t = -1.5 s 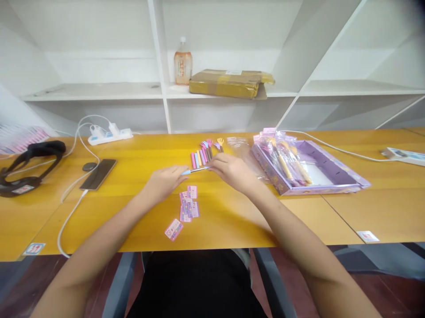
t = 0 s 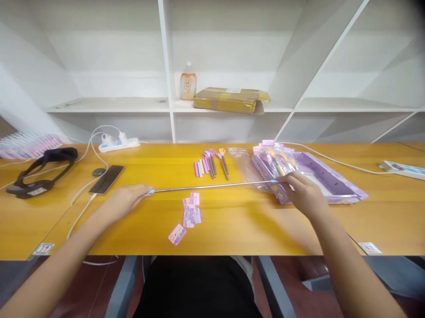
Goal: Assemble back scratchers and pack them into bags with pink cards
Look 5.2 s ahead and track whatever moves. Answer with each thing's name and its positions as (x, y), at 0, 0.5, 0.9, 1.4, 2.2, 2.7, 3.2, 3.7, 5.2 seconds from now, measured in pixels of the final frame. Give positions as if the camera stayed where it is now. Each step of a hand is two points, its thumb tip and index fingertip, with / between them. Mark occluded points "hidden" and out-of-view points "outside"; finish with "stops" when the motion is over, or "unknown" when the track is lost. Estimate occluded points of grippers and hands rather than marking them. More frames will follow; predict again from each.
blue telescopic back scratcher: (214, 186) (200, 191) (201, 198) (212, 190) (217, 193) (205, 204) (198, 206) (206, 191) (198, 174)
left hand: (148, 195)/(152, 192) (190, 197)/(188, 195) (182, 203)/(195, 194) unknown
right hand: (281, 182)/(277, 183) (219, 189)/(215, 194) (217, 193)/(215, 199) (288, 183)/(285, 188) (297, 190)/(295, 191) (224, 204)/(218, 207) (213, 207)/(210, 209) (293, 190)/(286, 189) (222, 167)/(221, 167)

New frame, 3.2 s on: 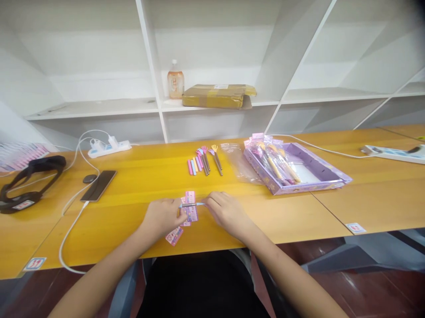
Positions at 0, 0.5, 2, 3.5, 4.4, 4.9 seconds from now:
blue telescopic back scratcher: (193, 204) (200, 189) (191, 172) (193, 174) (192, 177) (189, 180)
clear plastic bag: hidden hidden hidden (201, 202) (157, 171) (168, 173)
left hand: (182, 210)/(176, 209) (125, 199)/(120, 203) (181, 179)/(184, 176) (197, 196)/(196, 200) (158, 164)/(159, 168) (177, 175)/(178, 176)
right hand: (207, 204)/(205, 206) (282, 180)/(276, 180) (214, 163)/(214, 164) (195, 180)/(193, 182) (200, 183)/(195, 180) (197, 185)/(194, 178)

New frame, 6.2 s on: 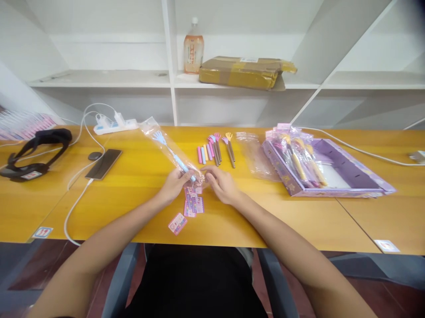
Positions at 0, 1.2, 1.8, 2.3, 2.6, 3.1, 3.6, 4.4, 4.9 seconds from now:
blue telescopic back scratcher: (174, 156) (191, 159) (191, 161) (196, 187) (199, 212) (203, 243) stops
clear plastic bag: (171, 152) (189, 153) (188, 155) (195, 183) (198, 213) (202, 238) (201, 236) stops
pink card: (197, 189) (197, 189) (197, 189) (197, 189) (197, 189) (197, 189) (210, 188) (214, 170) (211, 172)
left hand: (194, 171)/(195, 174) (203, 187)/(203, 186) (202, 186)/(202, 180) (192, 168)/(193, 173) (195, 172)/(193, 176) (206, 191)/(201, 197) (198, 177)/(195, 182) (199, 176)/(196, 180) (198, 175)/(198, 177)
right hand: (207, 176)/(201, 173) (198, 192)/(202, 175) (203, 184)/(210, 190) (206, 212)/(211, 217) (208, 214)/(206, 219) (203, 190)/(201, 182) (209, 195)/(204, 179) (208, 175)/(214, 163) (205, 179)/(210, 163)

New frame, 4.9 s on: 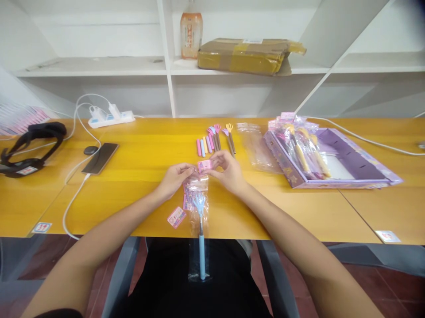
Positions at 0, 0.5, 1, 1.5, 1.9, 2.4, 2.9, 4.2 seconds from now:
blue telescopic back scratcher: (201, 237) (201, 237) (203, 237) (203, 239) (203, 240) (204, 240) (205, 239) (207, 247)
clear plastic bag: (199, 228) (199, 229) (201, 231) (201, 231) (202, 235) (203, 234) (204, 234) (205, 240)
pink card: (205, 165) (198, 177) (199, 175) (199, 177) (199, 181) (198, 185) (199, 186) (202, 193)
left hand: (196, 168)/(197, 170) (197, 169)/(197, 172) (197, 169)/(198, 172) (196, 169)/(197, 173) (196, 171)/(197, 175) (196, 169)/(196, 173) (197, 169)/(197, 173) (203, 195)/(203, 184)
right hand: (203, 173)/(209, 156) (203, 175)/(198, 165) (206, 172)/(204, 155) (206, 176)/(202, 156) (205, 178)/(197, 160) (204, 181)/(193, 173) (205, 173)/(200, 161) (205, 196)/(214, 198)

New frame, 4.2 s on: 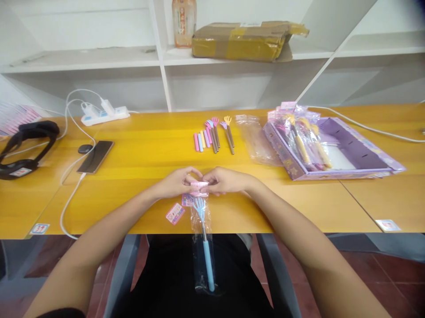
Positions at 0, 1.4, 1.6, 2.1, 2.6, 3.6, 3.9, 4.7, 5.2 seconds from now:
blue telescopic back scratcher: (205, 243) (306, 131) (308, 148) (310, 144) stops
clear plastic bag: (203, 237) (302, 126) (307, 144) (308, 141) stops
pink card: (199, 189) (291, 107) (294, 110) (298, 109) stops
metal back scratcher rod with pink claw: (216, 133) (216, 133) (216, 133) (219, 131) (222, 137) (234, 151) (226, 152) (226, 158) (214, 150)
pink handle sleeve: (197, 142) (197, 142) (197, 142) (197, 142) (192, 143) (188, 165) (190, 168) (192, 170) (184, 164)
left hand: (201, 191)/(201, 180) (182, 161)/(181, 156) (183, 162)/(183, 158) (190, 167)/(195, 156) (194, 144)/(194, 144) (188, 167)/(193, 165) (189, 168)/(195, 166) (189, 172)/(194, 172) (184, 163)/(187, 168)
right hand: (202, 192)/(212, 194) (304, 130)/(307, 125) (282, 129)/(282, 125) (217, 145)/(216, 142) (226, 146)/(227, 143) (218, 147)/(214, 152) (215, 147)/(210, 155) (208, 156)/(206, 164) (243, 132)/(226, 127)

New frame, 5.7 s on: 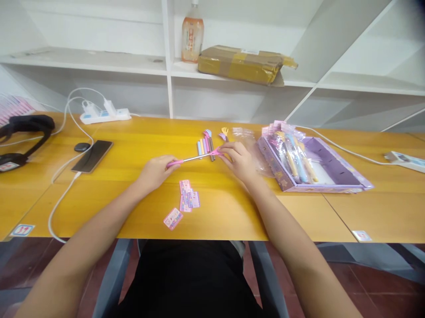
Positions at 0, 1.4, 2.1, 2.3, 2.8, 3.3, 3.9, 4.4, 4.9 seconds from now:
metal back scratcher rod with pink claw: (201, 156) (200, 168) (201, 168) (203, 166) (216, 179) (218, 179) (207, 181) (204, 183) (214, 163)
pink handle sleeve: (173, 164) (182, 171) (185, 169) (180, 167) (129, 181) (132, 180) (193, 182) (163, 172) (129, 161)
left hand: (179, 164)/(178, 165) (185, 173)/(185, 174) (185, 172)/(184, 172) (169, 169)/(172, 169) (127, 184)/(133, 180) (129, 184)/(136, 182) (189, 185)/(190, 184) (180, 187)/(193, 182) (120, 168)/(140, 163)
right hand: (220, 155)/(217, 153) (209, 166)/(205, 168) (205, 165)/(208, 169) (223, 164)/(224, 168) (293, 177)/(294, 179) (294, 180)/(293, 182) (214, 181)/(217, 186) (212, 183)/(214, 186) (286, 168)/(283, 171)

